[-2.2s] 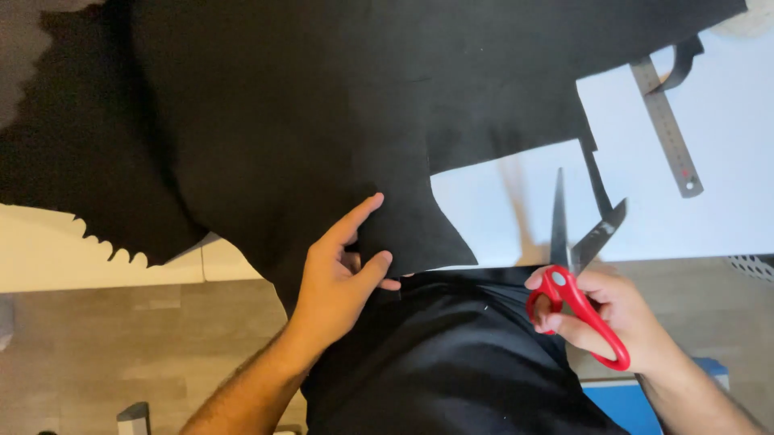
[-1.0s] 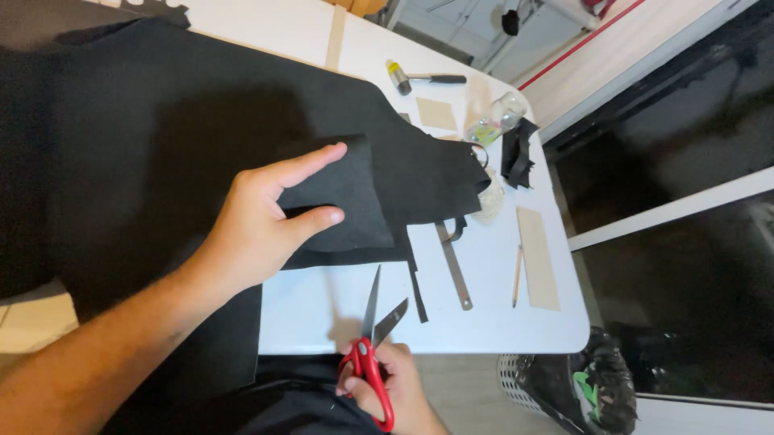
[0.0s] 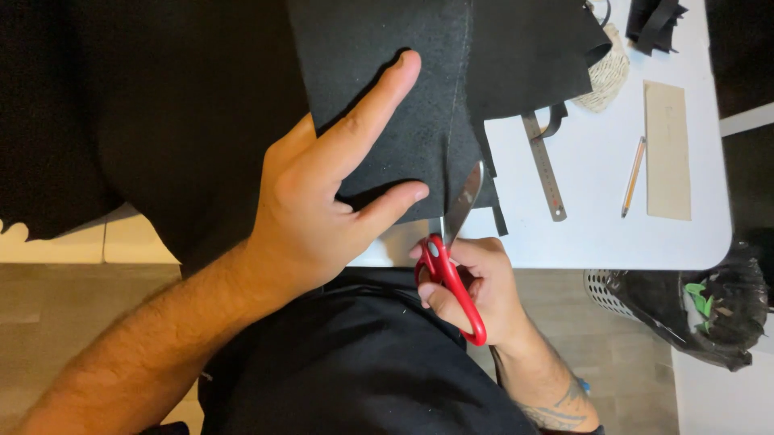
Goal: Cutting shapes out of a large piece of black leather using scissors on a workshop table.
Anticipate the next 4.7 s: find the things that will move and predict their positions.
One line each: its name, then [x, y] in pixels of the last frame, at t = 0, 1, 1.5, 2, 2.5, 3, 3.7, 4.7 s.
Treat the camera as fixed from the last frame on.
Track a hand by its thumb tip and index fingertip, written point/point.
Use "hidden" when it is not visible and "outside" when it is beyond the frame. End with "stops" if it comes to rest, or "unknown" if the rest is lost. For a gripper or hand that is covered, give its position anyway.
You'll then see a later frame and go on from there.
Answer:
red-handled scissors: [443, 249] [435, 257] [431, 258] [430, 253] [427, 256] [426, 261] stops
rectangular black leather piece: [393, 115] [384, 135] [380, 141] [373, 151] [368, 155] [362, 149] [361, 144] [356, 157]
left hand: [421, 173]/[407, 70] [414, 185]/[396, 85] [412, 186]/[388, 84] [405, 180]/[379, 94] [403, 180]/[369, 98] [390, 192]/[330, 83] [398, 171]/[325, 63] [396, 194]/[309, 85]
right hand: [422, 287]/[411, 262] [415, 282]/[409, 268] [411, 286]/[403, 271] [409, 285]/[403, 263] [409, 282]/[404, 269] [409, 283]/[404, 275] [403, 289]/[394, 274] [404, 284]/[398, 271]

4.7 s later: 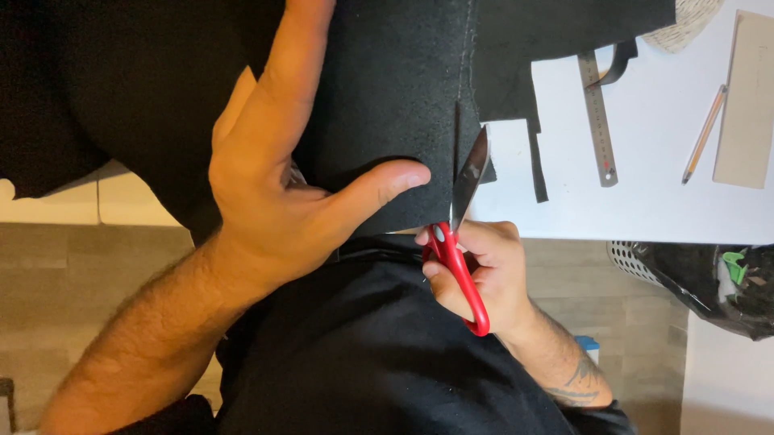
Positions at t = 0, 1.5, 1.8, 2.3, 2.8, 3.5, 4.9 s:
rectangular black leather piece: [377, 109] [373, 106] [374, 108] [370, 112] [370, 113] [386, 145] [359, 113]
left hand: [426, 157]/[315, 4] [428, 165]/outside [429, 165]/[345, 2] [424, 177]/[335, 15] [424, 176]/[321, 13] [376, 116]/outside [416, 177]/outside
right hand: [428, 259]/[421, 244] [421, 275]/[406, 247] [419, 264]/[447, 270] [420, 259]/[442, 267] [421, 256]/[417, 253] [424, 265]/[418, 255] [419, 257]/[431, 259]

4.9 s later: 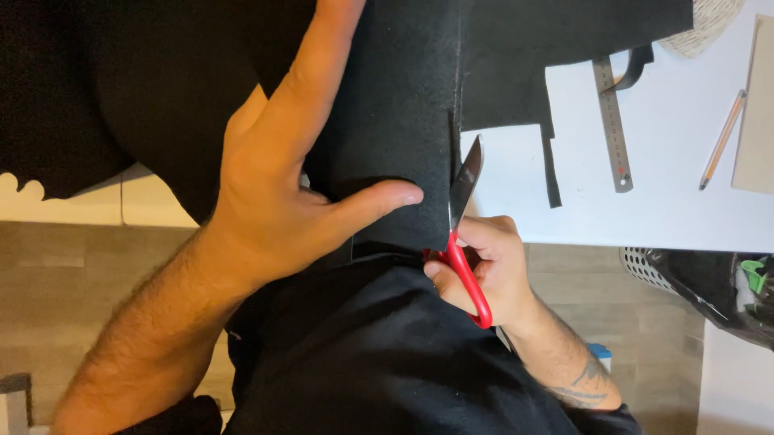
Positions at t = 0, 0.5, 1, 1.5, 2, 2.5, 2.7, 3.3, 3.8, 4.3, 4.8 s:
rectangular black leather piece: [375, 121] [372, 124] [361, 120] [380, 127] [378, 132] [375, 131] [372, 130] [366, 132] stops
left hand: [429, 183]/[345, 4] [422, 186]/[334, 5] [414, 197]/[319, 3] [426, 201]/[362, 21] [427, 206]/[358, 30] [423, 207]/[350, 37] [416, 203]/[352, 46] [417, 158]/[395, 80] [414, 163]/[388, 85] [412, 166]/[385, 89] [413, 167]/[384, 91]
right hand: [430, 262]/[443, 264] [432, 262]/[453, 271] [428, 275]/[420, 257] [432, 261]/[454, 266] [432, 258]/[454, 260] [428, 259]/[452, 266] [428, 262]/[454, 268] [423, 266]/[447, 270] [424, 265]/[454, 268] [422, 265]/[444, 269] [417, 261]/[446, 275]

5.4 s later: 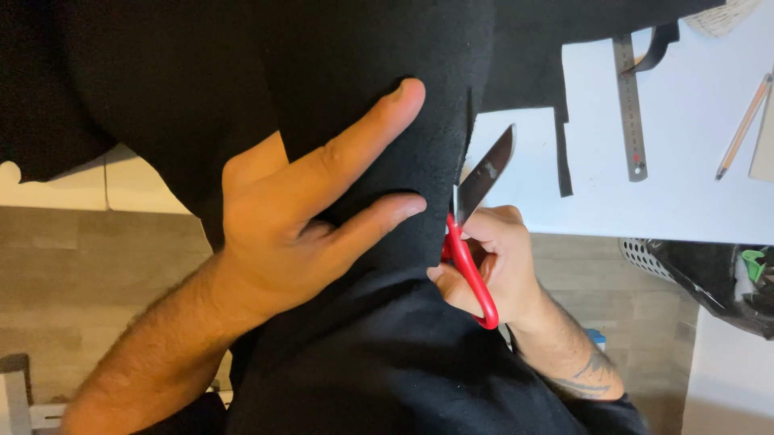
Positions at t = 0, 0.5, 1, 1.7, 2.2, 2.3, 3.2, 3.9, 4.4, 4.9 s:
red-handled scissors: [457, 227] [457, 232] [455, 240] [452, 242] [436, 240] stops
rectangular black leather piece: [375, 127] [383, 135] [379, 138] [378, 139] [376, 123] [378, 121] [371, 137] [367, 145] [366, 147] [365, 154]
left hand: [425, 178]/[402, 98] [429, 190]/[415, 120] [429, 197]/[405, 124] [424, 199]/[398, 125] [421, 164]/[403, 49] [423, 162]/[402, 43] [427, 154]/[402, 58] [422, 168]/[396, 78] [421, 169]/[390, 78] [417, 178]/[383, 84]
right hand: [434, 267]/[466, 266] [434, 266]/[462, 265] [440, 272]/[464, 272] [440, 274]/[461, 273] [418, 268]/[423, 262] [417, 268]/[433, 269] [419, 263]/[435, 269] [416, 267]/[434, 273] [422, 262]/[434, 268] [415, 270]/[433, 276]

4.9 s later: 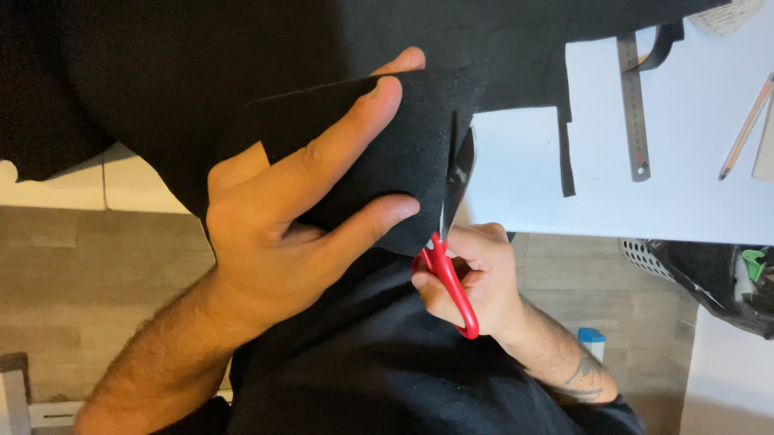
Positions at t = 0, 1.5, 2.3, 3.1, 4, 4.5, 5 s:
red-handled scissors: [439, 242] [455, 225] [451, 231] [462, 221] [474, 213] [470, 218] [476, 205]
rectangular black leather piece: [369, 157] [382, 187] [383, 192] [393, 200] [404, 208] stops
left hand: [422, 180]/[389, 85] [430, 210]/[415, 124] [427, 213]/[415, 130] [431, 225]/[421, 144] [442, 227]/[438, 148] [443, 232]/[436, 150] [438, 237]/[436, 153]
right hand: [418, 272]/[436, 278] [430, 266]/[446, 267] [425, 262]/[451, 272] [434, 254]/[460, 263] [441, 246]/[472, 263] [438, 250]/[460, 263] [446, 246]/[478, 256]

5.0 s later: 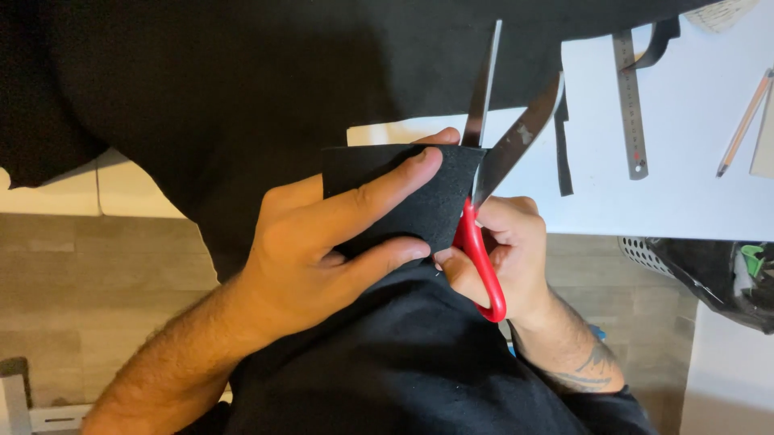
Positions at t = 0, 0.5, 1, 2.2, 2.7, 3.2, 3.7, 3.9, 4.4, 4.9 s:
red-handled scissors: [472, 205] [471, 201] [589, 181] [618, 176] [600, 175] [682, 179] outside outside outside [727, 228]
rectangular black leather piece: [397, 213] [395, 211] [352, 152] [349, 101] [344, 97] [352, 119] [615, 22] outside [741, 111] [741, 111]
left hand: [433, 239]/[429, 155] [427, 232]/[423, 151] [340, 151]/[320, 35] [168, 64]/[211, 38] [231, 102]/[239, 25] [330, 98]/[337, 84] outside outside [730, 7]/outside [174, 233]/[151, 208]
right hand: [442, 248]/[475, 257] [448, 241]/[472, 254] [514, 210]/[526, 192] [559, 195]/[568, 160] [534, 192]/[553, 158] [617, 189]/[629, 153] [712, 206]/[729, 182] outside [766, 219]/outside [692, 206]/[720, 185]

